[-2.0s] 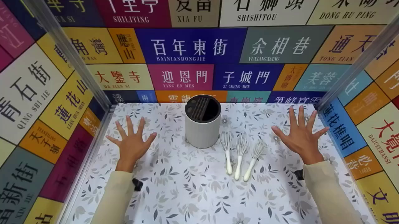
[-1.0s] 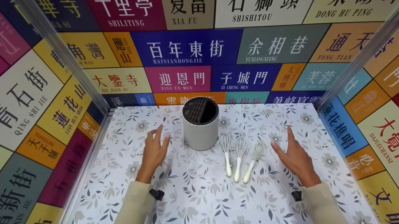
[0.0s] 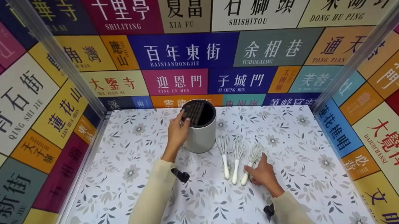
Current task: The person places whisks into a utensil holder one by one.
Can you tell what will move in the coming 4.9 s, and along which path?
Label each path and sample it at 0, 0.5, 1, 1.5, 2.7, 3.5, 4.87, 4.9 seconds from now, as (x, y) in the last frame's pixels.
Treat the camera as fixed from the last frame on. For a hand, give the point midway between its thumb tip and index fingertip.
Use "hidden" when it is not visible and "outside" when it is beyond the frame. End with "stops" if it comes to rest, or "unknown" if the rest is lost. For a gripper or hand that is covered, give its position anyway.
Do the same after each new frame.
small white whisk: (251, 164) (249, 162) (246, 153) (242, 138) (215, 94) (207, 107) (199, 117) (199, 117)
right hand: (259, 157) (256, 155) (253, 145) (248, 130) (220, 91) (213, 98) (206, 104) (207, 104)

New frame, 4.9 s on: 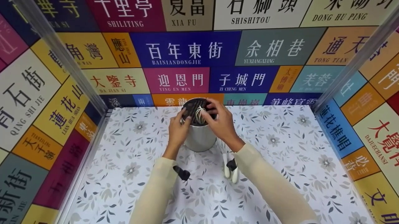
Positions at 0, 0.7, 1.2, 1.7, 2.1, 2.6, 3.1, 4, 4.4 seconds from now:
small white whisk: (236, 165) (236, 165) (236, 165) (236, 165) (236, 165) (236, 165) (236, 161) (238, 159) (237, 156)
right hand: (209, 102) (241, 109) (249, 122) (245, 135) (244, 142) (244, 145) (243, 147) (245, 144) (244, 140)

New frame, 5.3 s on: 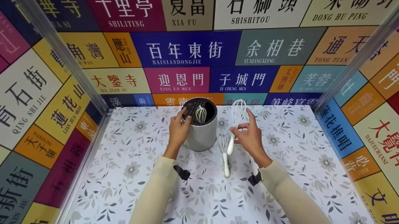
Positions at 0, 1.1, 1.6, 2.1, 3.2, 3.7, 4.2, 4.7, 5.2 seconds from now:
small white whisk: (235, 129) (221, 97) (214, 97) (209, 104) (206, 111) stops
right hand: (242, 115) (230, 84) (222, 84) (215, 91) (211, 102) (217, 97) (237, 107) (232, 135) (229, 142)

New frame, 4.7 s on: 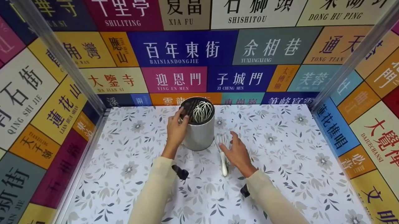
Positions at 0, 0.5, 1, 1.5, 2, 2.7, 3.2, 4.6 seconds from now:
small white whisk: (223, 154) (223, 154) (223, 154) (225, 141) (225, 116) (221, 89) (211, 97) (207, 103)
right hand: (229, 134) (226, 141) (230, 141) (232, 129) (232, 106) (228, 81) (220, 86) (216, 97)

